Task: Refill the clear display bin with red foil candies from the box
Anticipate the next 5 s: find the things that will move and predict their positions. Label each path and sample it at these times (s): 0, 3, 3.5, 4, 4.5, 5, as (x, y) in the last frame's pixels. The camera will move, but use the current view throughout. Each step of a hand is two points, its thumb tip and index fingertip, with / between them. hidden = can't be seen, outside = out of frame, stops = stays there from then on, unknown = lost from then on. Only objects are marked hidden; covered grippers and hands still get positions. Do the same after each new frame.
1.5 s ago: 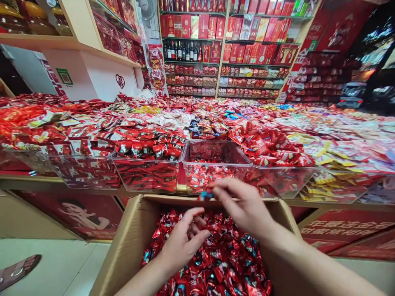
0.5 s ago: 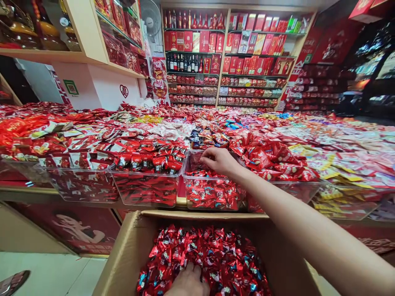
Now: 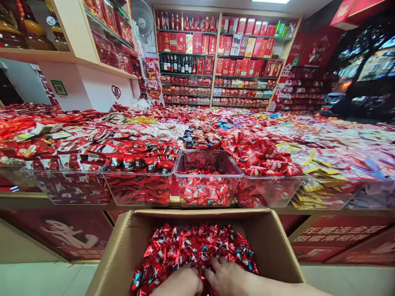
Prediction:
right hand: (213, 289)/(208, 276) (183, 145)/(188, 144) (136, 138)/(141, 136) (159, 159)/(163, 167) (196, 249)/(194, 240) (196, 248)/(196, 241)

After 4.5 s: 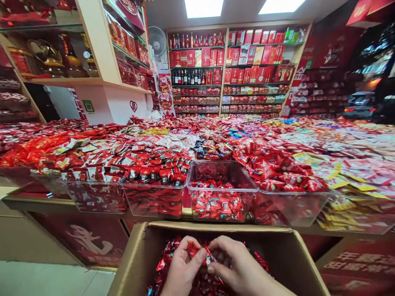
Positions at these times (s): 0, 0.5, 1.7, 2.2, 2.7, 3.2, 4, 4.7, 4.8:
red foil candy: (208, 257) (208, 256) (199, 251) hidden hidden hidden hidden hidden hidden
red foil candy with blue patch: (193, 252) (193, 250) hidden (198, 247) (204, 250) (207, 248) (209, 251) hidden hidden
left hand: (202, 252)/(199, 252) (201, 252)/(201, 256) (190, 244)/(197, 240) (198, 247)/(199, 238) (203, 254)/(204, 243) (205, 257)/(202, 246) (208, 265)/(201, 241) outside outside
right hand: (210, 268)/(207, 257) (210, 268)/(210, 259) (208, 255)/(204, 248) (197, 186)/(195, 185) (198, 183)/(196, 183) (215, 251)/(210, 241) (215, 254)/(212, 240) (209, 191)/(202, 188) (208, 188)/(202, 185)

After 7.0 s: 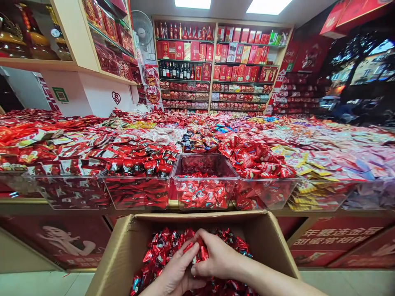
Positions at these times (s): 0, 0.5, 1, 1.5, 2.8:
handful of red foil candies: (197, 252) (192, 251) (194, 252) (188, 239) (187, 247)
left hand: (196, 243)/(204, 241) (194, 242)/(193, 238) (199, 246)/(200, 249) (188, 233)/(187, 231) (189, 238)/(191, 241)
right hand: (199, 268)/(195, 249) (200, 244)/(199, 243) (202, 256)/(195, 255) (207, 247)/(199, 230) (201, 243)/(200, 244)

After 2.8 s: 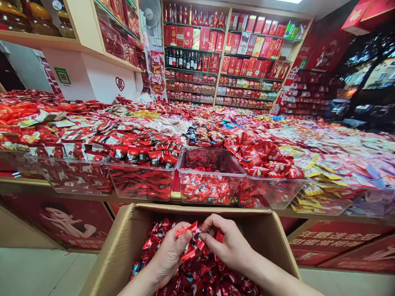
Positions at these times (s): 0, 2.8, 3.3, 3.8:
handful of red foil candies: (190, 241) hidden hidden (181, 236)
right hand: (205, 238)/(204, 238) (191, 158)/(192, 157) (193, 151)/(189, 150) (193, 154)/(190, 154)

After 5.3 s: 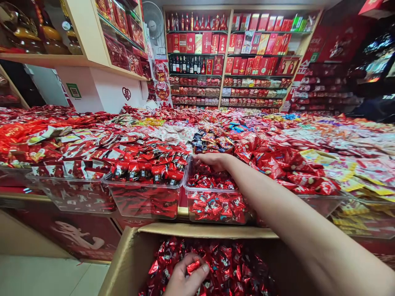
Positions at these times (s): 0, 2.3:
left hand: (208, 262)/(203, 269) (199, 251)/(200, 245)

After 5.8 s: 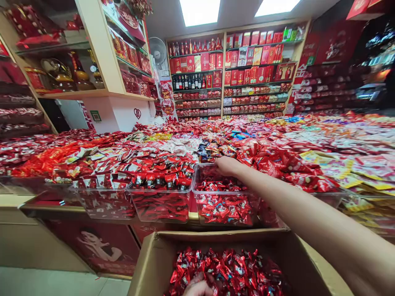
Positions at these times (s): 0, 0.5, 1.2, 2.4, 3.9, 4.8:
handful of red foil candies: hidden (209, 267) (224, 265) (217, 257) hidden hidden
right hand: (219, 168)/(219, 168) (225, 272)/(217, 262) (239, 271)/(227, 249) (233, 266)/(228, 255) unknown

